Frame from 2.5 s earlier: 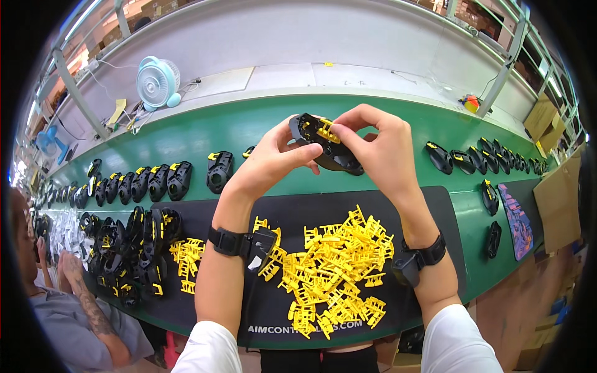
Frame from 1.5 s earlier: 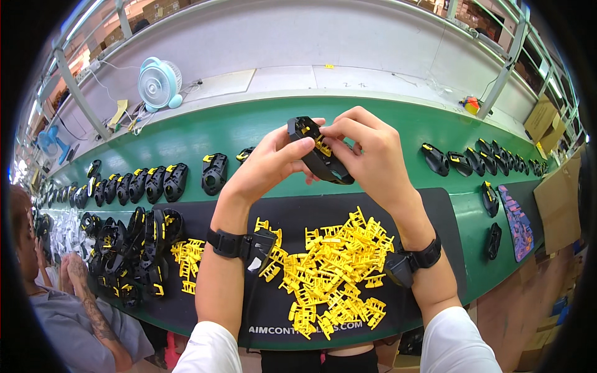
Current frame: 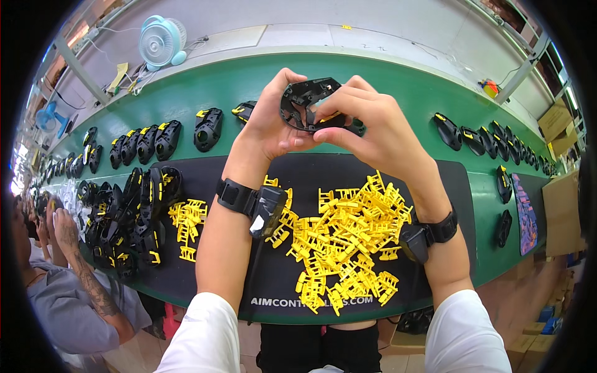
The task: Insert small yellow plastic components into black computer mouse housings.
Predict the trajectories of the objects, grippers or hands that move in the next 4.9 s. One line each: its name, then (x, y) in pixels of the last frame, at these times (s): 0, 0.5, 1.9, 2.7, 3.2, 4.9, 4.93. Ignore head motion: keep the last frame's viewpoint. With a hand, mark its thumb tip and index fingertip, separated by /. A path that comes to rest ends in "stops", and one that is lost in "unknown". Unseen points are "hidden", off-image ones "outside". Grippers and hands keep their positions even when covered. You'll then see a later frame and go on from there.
black mouse housing: (312, 104) (327, 107) (267, 117) stops
black mouse housing: hidden (339, 120) (289, 148) (329, 163) (330, 167) (347, 183) (347, 183)
yellow plastic component: hidden hidden hidden (367, 172) (350, 147) (355, 171) (355, 171)
left hand: (297, 71)/(339, 95) (328, 126)/(305, 100) (260, 151)/(282, 124) (309, 182)/(312, 128) (309, 166)/(303, 130) (340, 205)/(326, 139) (341, 207)/(326, 140)
right hand: (320, 139)/(325, 117) (499, 74)/(488, 162) (335, 203)/(336, 191) (370, 180)/(378, 176) (357, 157)/(364, 149) (364, 172)/(369, 165) (365, 172)/(369, 166)

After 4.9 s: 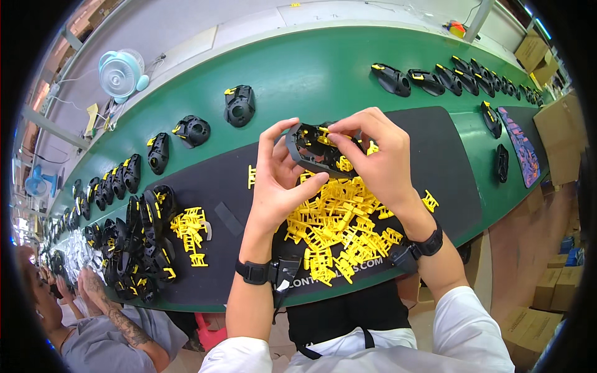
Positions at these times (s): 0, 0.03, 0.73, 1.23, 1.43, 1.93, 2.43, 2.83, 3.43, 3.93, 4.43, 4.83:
black mouse housing: (322, 151) (322, 151) (314, 154) (319, 157) (317, 166) (292, 185) (272, 186) (221, 238) (240, 116) (208, 117) stops
black mouse housing: (391, 79) (391, 79) (391, 79) (391, 79) (391, 79) (391, 79) (391, 79) (391, 79) (391, 79) (391, 79) (350, 75) (294, 70)
yellow plastic component: (326, 138) (326, 138) (328, 138) (327, 141) (321, 149) (317, 164) (309, 162) (288, 152) hidden hidden hidden hidden
yellow plastic component: hidden hidden hidden hidden hidden hidden hidden hidden hidden (276, 157) (363, 93) (338, 70)
left hand: (322, 174)/(291, 117) (323, 175)/(292, 117) (325, 181)/(296, 118) (325, 183)/(297, 119) (314, 179)/(292, 119) (280, 151)/(298, 113) (259, 144)/(300, 118) (230, 103)/(292, 99) (264, 113)/(239, 93) (235, 92)/(219, 84) (283, 95)/(272, 84) (278, 78)/(265, 73)
right hand: (336, 136)/(338, 129) (336, 136)/(338, 130) (338, 139)/(339, 130) (338, 140)/(339, 133) (337, 142)/(334, 135) (324, 161)/(325, 156) (317, 179)/(321, 160) (285, 185)/(291, 151) (278, 175)/(262, 169) (289, 150)/(285, 145) (366, 96)/(369, 91) (344, 68)/(336, 69)

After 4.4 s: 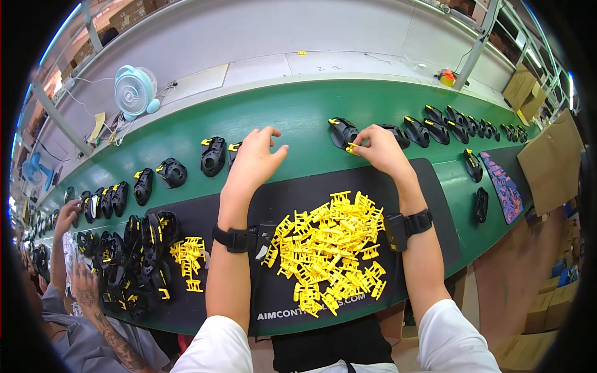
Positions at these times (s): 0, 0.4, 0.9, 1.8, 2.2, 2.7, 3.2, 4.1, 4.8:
black mouse housing: (343, 133) (301, 128) (288, 123) (301, 131) (291, 146) (278, 140) (284, 126) (294, 131) (285, 145)
yellow plastic component: (353, 148) (334, 129) (323, 120) (309, 124) (306, 144) (294, 130) (301, 120) (299, 124) (297, 139)
left hand: (285, 146)/(276, 135) (282, 131)/(271, 124) (295, 132)/(290, 107) (287, 124)/(286, 82) (278, 102)/(309, 88) (278, 111)/(287, 83) (289, 130)/(263, 66) (292, 126)/(271, 72) (257, 99)/(286, 79)
right hand: (354, 151)/(358, 147) (339, 128)/(333, 128) (330, 119)/(329, 117) (331, 114)/(329, 102) (313, 141)/(317, 136) (304, 134)/(308, 119) (315, 120)/(316, 107) (313, 119)/(312, 106) (308, 134)/(301, 124)

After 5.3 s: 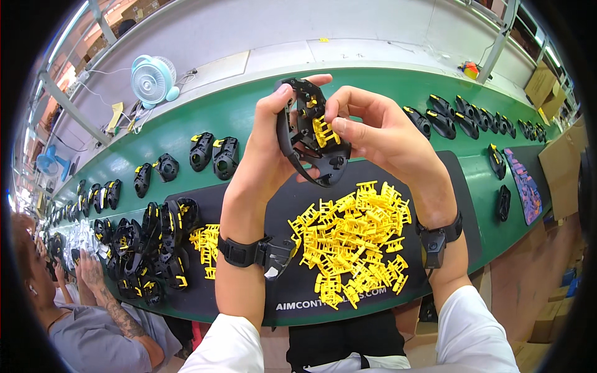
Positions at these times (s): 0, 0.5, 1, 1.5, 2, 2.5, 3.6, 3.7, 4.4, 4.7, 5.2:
black mouse housing: (312, 132) (298, 130) (293, 136) (271, 147) stops
black mouse housing: hidden hidden hidden (371, 132) (366, 130) (362, 129) (351, 117) (346, 114) (315, 92) (298, 98) (343, 110)
yellow plastic component: (325, 131) (313, 129) (314, 148) hidden hidden hidden hidden hidden hidden hidden hidden
yellow plastic component: hidden hidden hidden hidden (340, 142) (372, 131) (364, 128) (359, 124) (366, 105) (361, 94) (351, 101)
left hand: (284, 81)/(328, 85) (272, 79)/(318, 90) (273, 97)/(319, 106) (284, 136)/(251, 128) (264, 318)/(298, 300) (279, 317)/(295, 304) outside/(353, 357) outside/(351, 354) (303, 97)/(302, 82) (290, 96)/(285, 89) (363, 132)/(324, 72)
right hand: (329, 130)/(334, 123) (319, 145)/(323, 123) (307, 179)/(310, 149) (302, 225)/(288, 217) (344, 145)/(336, 137) (374, 130)/(378, 128) (366, 129)/(366, 132) (361, 126)/(360, 131) (377, 102)/(351, 104) (366, 98)/(358, 89) (360, 98)/(363, 86)

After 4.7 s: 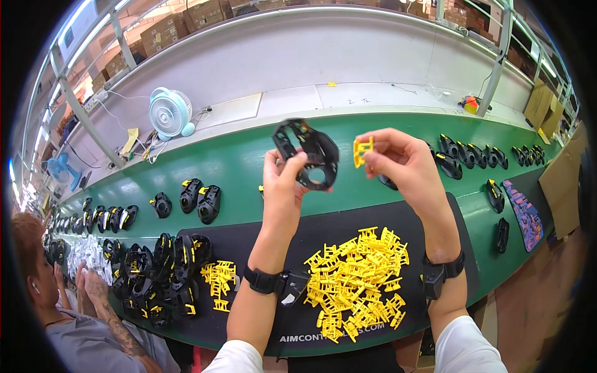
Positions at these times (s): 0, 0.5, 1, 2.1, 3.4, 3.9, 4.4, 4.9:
black mouse housing: (307, 154) (353, 168) (348, 165) (346, 176) (283, 187) (291, 196) (288, 198) (262, 199)
yellow plastic component: (362, 151) (353, 160) (349, 159) (346, 175) hidden hidden hidden hidden
yellow plastic component: hidden hidden hidden hidden hidden hidden (326, 256) (308, 242)
left hand: (300, 151)/(295, 142) (362, 188)/(330, 130) (357, 183)/(321, 128) (323, 153)/(324, 130) (292, 179)/(270, 162) (295, 176)/(274, 172) (292, 177)/(275, 169) (275, 170)/(264, 163)
right hand: (367, 155)/(360, 146) (361, 156)/(363, 146) (360, 155)/(361, 146) (351, 174)/(347, 164) (317, 245)/(313, 230) (335, 253)/(322, 245) (328, 261)/(326, 250) (315, 236)/(315, 234)

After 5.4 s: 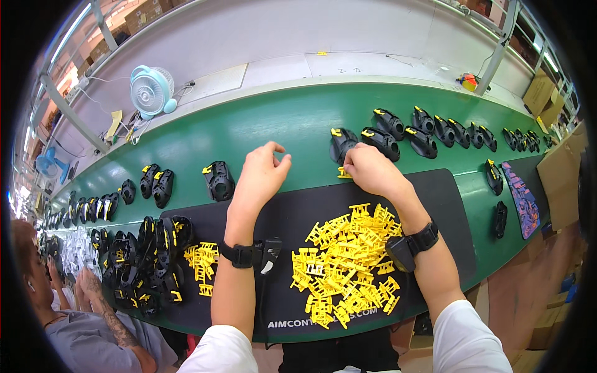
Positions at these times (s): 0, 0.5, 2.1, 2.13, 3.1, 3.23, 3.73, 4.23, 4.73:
black mouse housing: (343, 145) (305, 145) (320, 146) (320, 147) (307, 164) (298, 157) (284, 172) (267, 167) (270, 170)
yellow plastic component: (344, 173) (349, 130) (328, 139) (329, 140) (318, 163) (311, 157) (299, 186) hidden hidden
left hand: (287, 156)/(280, 152) (296, 142)/(295, 132) (321, 144)/(315, 119) (321, 144)/(315, 119) (279, 111)/(314, 109) (268, 110)/(313, 112) (277, 134)/(313, 147) (278, 154)/(253, 144) (264, 151)/(247, 141)
right hand: (351, 165)/(354, 166) (355, 118)/(344, 120) (335, 135)/(337, 127) (335, 136)/(336, 127) (320, 168)/(318, 157) (315, 162)/(319, 149) (304, 206)/(302, 183) (315, 230)/(310, 220) (319, 221)/(316, 217)

